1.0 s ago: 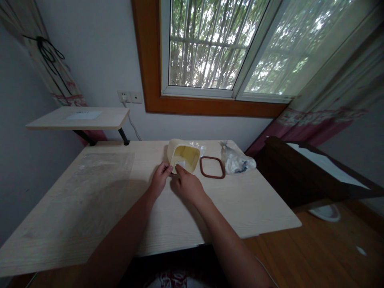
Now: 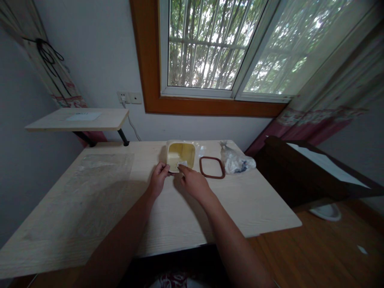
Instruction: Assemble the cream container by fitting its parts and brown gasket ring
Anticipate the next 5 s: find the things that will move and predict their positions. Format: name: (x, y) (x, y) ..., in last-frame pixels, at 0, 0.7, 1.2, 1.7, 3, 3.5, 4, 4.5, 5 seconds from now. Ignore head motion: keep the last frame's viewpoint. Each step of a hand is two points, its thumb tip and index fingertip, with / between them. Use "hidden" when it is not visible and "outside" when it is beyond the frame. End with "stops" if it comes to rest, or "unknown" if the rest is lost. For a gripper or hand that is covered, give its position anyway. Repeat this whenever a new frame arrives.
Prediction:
cream square container: (181, 156) (180, 155) (179, 156) (182, 157) (175, 154) (171, 154) (172, 153) stops
right hand: (183, 179)/(179, 166) (182, 174)/(178, 166) (184, 174)/(179, 167) (184, 174)/(178, 167) (181, 174)/(174, 168) (181, 172)/(176, 169) (185, 169)/(180, 167) stops

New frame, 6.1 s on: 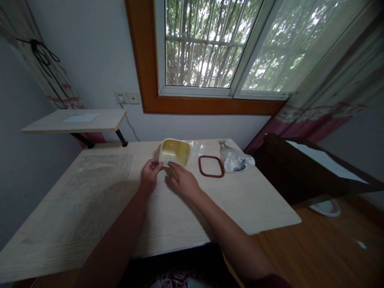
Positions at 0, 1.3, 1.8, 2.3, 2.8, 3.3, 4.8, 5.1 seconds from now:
right hand: (172, 178)/(168, 163) (176, 175)/(174, 163) (178, 172)/(172, 163) (182, 170)/(177, 163) (183, 171)/(176, 163) (184, 170)/(176, 163) (178, 173)/(170, 166) (178, 174)/(169, 166)

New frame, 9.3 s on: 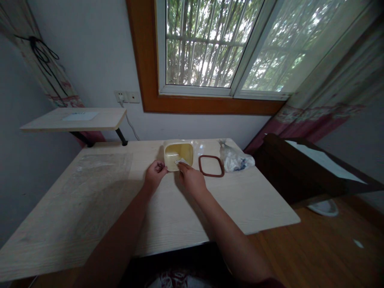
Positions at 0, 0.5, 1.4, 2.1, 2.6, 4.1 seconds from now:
small white wipe: (181, 161) (176, 162) (172, 163) (182, 160) (174, 162) (180, 161)
right hand: (182, 173)/(178, 164) (176, 175)/(171, 165) (173, 177)/(168, 167) (183, 173)/(178, 164) (174, 177)/(169, 167) (182, 175)/(176, 164)

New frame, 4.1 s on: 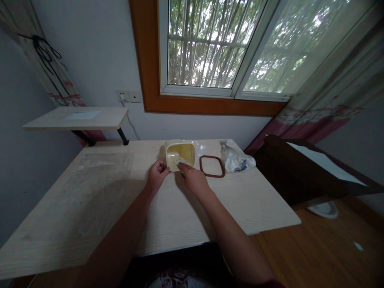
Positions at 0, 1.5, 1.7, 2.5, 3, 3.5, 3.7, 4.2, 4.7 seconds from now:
right hand: (183, 175)/(177, 164) (171, 161)/(171, 160) (173, 160)/(174, 160) unknown

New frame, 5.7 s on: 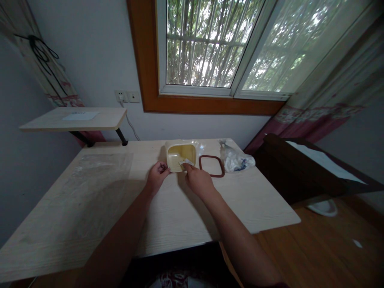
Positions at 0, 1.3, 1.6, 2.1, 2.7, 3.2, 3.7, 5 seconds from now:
cream square container: (181, 157) (179, 155) (178, 154) (174, 150) (171, 152) (170, 154) (172, 154) (176, 152)
small white wipe: (187, 162) (183, 162) (179, 162) (179, 159) (179, 159) (179, 159) (178, 162) (175, 162)
left hand: (171, 169)/(166, 168) (169, 168)/(164, 167) (169, 167)/(164, 168) (168, 166)/(165, 165) (161, 162)/(156, 160) (153, 158)/(151, 160) (155, 158)/(154, 161) (162, 161)/(162, 164)
right hand: (189, 175)/(184, 165) (185, 173)/(180, 165) (179, 173)/(175, 166) (180, 167)/(176, 163) (181, 167)/(177, 166) (182, 169)/(178, 168) (180, 171)/(176, 168) (176, 177)/(172, 164)

